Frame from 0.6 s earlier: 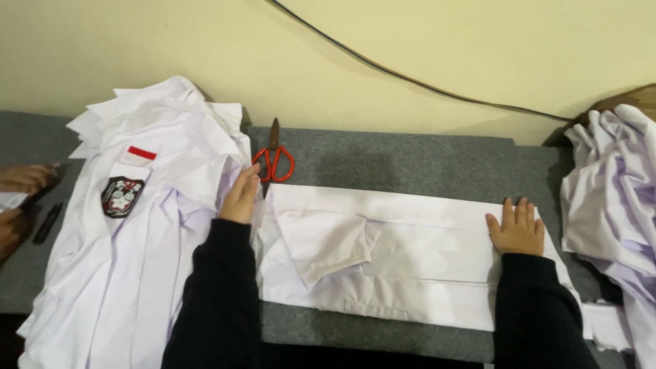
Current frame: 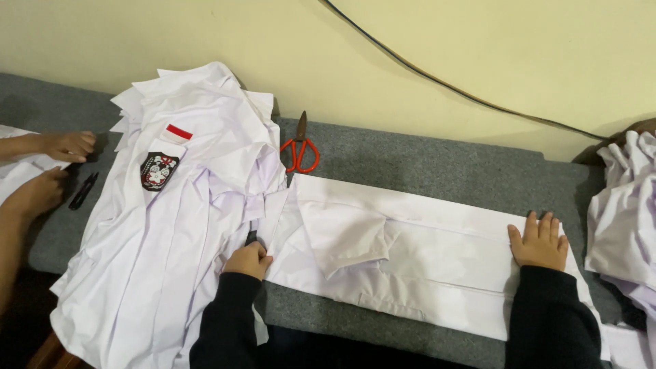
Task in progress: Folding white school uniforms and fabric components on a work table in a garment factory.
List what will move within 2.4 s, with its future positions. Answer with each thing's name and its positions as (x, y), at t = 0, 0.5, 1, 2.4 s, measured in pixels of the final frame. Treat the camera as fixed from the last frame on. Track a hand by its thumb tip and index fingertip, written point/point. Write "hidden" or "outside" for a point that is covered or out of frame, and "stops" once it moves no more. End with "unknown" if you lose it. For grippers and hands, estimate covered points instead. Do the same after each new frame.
left hand: (271, 257)/(264, 260) (281, 184)/(287, 184) (297, 185)/(292, 183) (292, 178)/(295, 175)

